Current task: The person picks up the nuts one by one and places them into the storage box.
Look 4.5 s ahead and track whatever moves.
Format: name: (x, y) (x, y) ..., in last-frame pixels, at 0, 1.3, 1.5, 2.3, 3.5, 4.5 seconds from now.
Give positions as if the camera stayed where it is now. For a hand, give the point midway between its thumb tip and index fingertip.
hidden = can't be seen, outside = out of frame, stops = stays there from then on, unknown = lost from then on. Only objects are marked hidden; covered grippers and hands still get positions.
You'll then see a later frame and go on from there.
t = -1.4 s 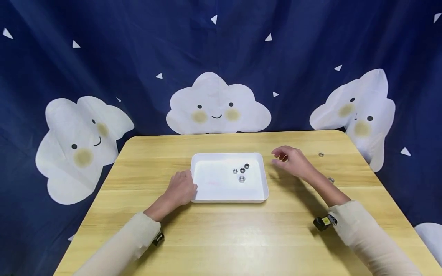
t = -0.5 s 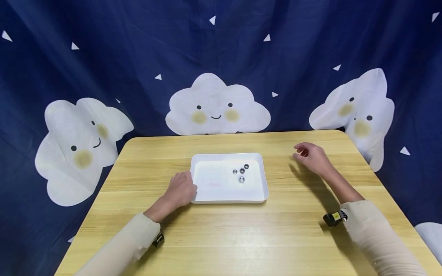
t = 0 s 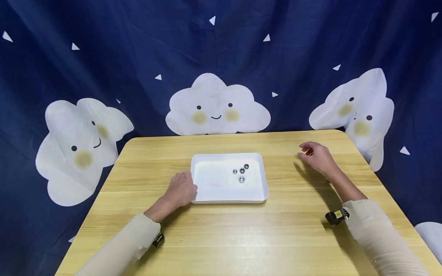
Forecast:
right hand: (299, 151) (311, 154) (312, 155) (318, 154) (321, 157) (322, 160)

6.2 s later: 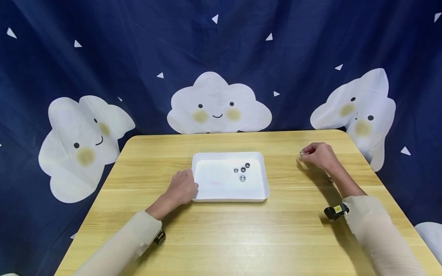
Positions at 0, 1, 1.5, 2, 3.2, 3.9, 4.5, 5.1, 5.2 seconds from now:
small silver hex nut: (302, 153) (275, 155) (266, 158) (257, 160) (249, 173) stops
right hand: (302, 155) (275, 157) (266, 160) (258, 163) (249, 176) (249, 177) (248, 175) (252, 169) (254, 169)

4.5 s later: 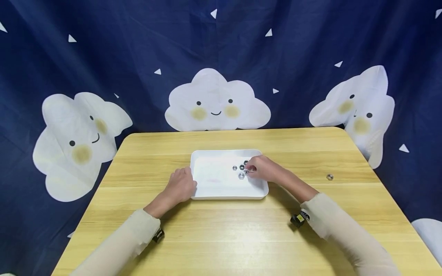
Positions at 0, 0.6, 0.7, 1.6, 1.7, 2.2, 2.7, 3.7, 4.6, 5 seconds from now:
right hand: (247, 173) (251, 167) (253, 167) (276, 163) (279, 163) (291, 163) (301, 164) (319, 169) (327, 175) (328, 177)

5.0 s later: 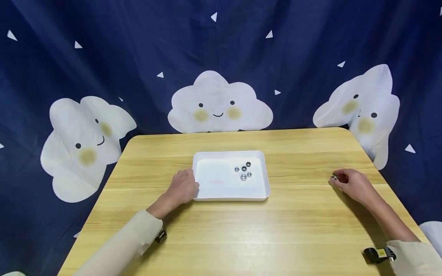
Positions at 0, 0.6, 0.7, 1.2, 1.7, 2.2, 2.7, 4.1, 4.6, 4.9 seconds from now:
silver hex nut: (334, 178) (335, 179) (334, 179) (334, 178) (331, 175) (325, 168) (317, 163) (279, 160) (269, 162) (263, 164)
right hand: (332, 178) (332, 180) (333, 181) (336, 181) (332, 178) (325, 171) (317, 166) (277, 162) (268, 164) (263, 166)

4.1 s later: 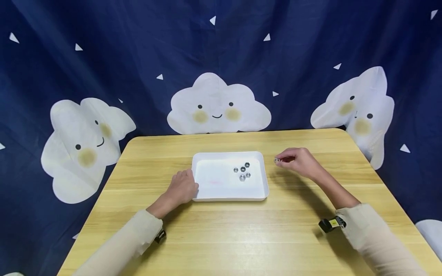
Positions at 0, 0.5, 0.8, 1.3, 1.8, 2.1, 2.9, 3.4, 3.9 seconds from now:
silver hex nut: (278, 160) (268, 162) (261, 164) (253, 171) (249, 178) (248, 181) stops
right hand: (275, 162) (267, 164) (261, 166) (252, 172) (248, 182) (246, 184) (247, 186) (248, 184) (256, 171)

